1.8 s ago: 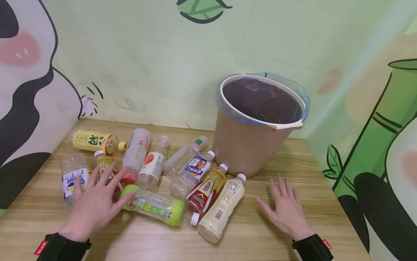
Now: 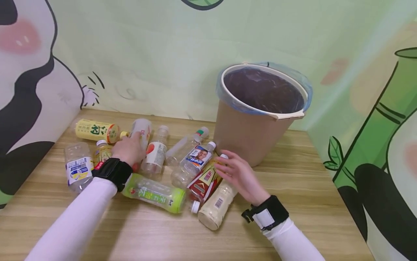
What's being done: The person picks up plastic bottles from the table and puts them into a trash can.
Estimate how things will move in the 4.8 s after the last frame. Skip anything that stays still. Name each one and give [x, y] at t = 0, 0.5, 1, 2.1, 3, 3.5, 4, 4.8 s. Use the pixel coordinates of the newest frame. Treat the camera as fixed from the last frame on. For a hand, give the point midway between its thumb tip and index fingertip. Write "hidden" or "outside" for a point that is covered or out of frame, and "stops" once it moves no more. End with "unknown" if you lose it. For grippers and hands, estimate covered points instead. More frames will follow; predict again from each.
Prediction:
white bottle with pink cap: [139, 138] [139, 135] [137, 124] [197, 146] [205, 149] [212, 134] [233, 77] [248, 74]
left hand: [146, 142] [146, 137] [144, 124] [192, 143] [191, 147] [190, 146] [190, 148] [190, 151]
right hand: [221, 154] [217, 154] [220, 150] [206, 145] [208, 145] [212, 132] [233, 83] [246, 75]

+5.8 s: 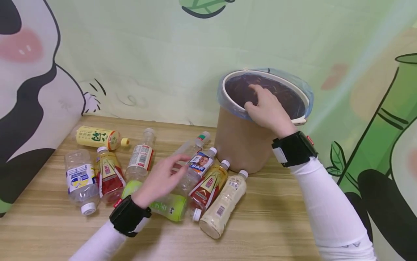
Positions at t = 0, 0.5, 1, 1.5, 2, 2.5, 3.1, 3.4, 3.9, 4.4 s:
clear bottle with white and red fruit label: [141, 157] [141, 157] [141, 157] [145, 154] [147, 151] [150, 149] [155, 142] [164, 144] [185, 154] [201, 155]
left hand: [189, 160] [174, 158] [147, 156] [148, 147] [152, 148] [154, 144] [156, 135] [162, 135] [182, 146] [190, 148]
right hand: [243, 97] [222, 125] [196, 149] [197, 151] [200, 151] [202, 151] [205, 150] [204, 151] [199, 151] [206, 146]

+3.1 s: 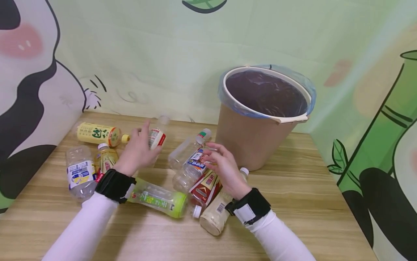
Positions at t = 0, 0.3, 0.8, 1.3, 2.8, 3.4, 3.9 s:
clear bottle with white and red fruit label: [155, 139] [163, 141] [186, 151] [201, 152] [212, 149] [229, 114] [280, 71]
left hand: [157, 132] [163, 132] [183, 143] [191, 145] [186, 150] stops
right hand: [206, 148] [205, 148] [199, 148] [207, 144] [209, 141] [228, 107] [278, 70]

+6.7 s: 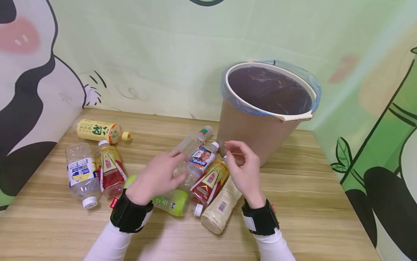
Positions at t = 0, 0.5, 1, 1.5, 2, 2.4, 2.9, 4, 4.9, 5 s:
green-labeled bottle with white cap: [162, 200] [162, 200] [163, 199] [161, 199] [160, 200] [164, 186] [187, 145] [205, 154] [209, 157] [210, 156]
left hand: [189, 164] [180, 187] [169, 196] [166, 195] [166, 196] [171, 181] [188, 146] [200, 144] [196, 148] [196, 147]
right hand: [223, 147] [219, 151] [218, 157] [213, 162] [214, 161] [221, 154] [226, 145] [210, 148] stops

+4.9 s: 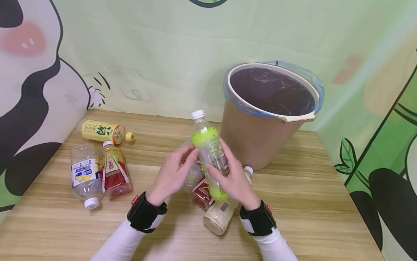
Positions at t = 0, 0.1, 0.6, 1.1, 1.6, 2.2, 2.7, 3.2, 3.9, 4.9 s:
green-labeled bottle with white cap: [211, 157] [212, 157] [214, 154] [221, 137] [249, 89] [282, 70] [282, 80] hidden hidden hidden
left hand: [198, 148] [198, 148] [195, 146] [197, 143] [206, 137] [208, 138] [206, 141] [204, 141] [196, 144] [187, 150]
right hand: [210, 149] [210, 149] [213, 146] [221, 133] [248, 90] [275, 65] [274, 74] [271, 80] [239, 121] [221, 148]

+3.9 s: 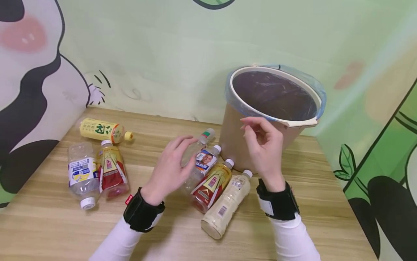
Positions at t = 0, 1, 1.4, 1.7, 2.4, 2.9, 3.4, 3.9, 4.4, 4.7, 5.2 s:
clear bottle with green neck sticker: [194, 147] [194, 147] [191, 149] [189, 151] [183, 156] [184, 154] [184, 154] [185, 145] [207, 141] [218, 147] [225, 150]
left hand: [196, 146] [187, 152] [186, 154] [180, 155] [182, 150] [182, 152] [180, 152] [179, 143] [192, 138] [200, 142] [203, 146]
right hand: [240, 124] [222, 151] [222, 151] [223, 151] [223, 151] [222, 151] [221, 151] [221, 152] [218, 148] [216, 146] [219, 144]

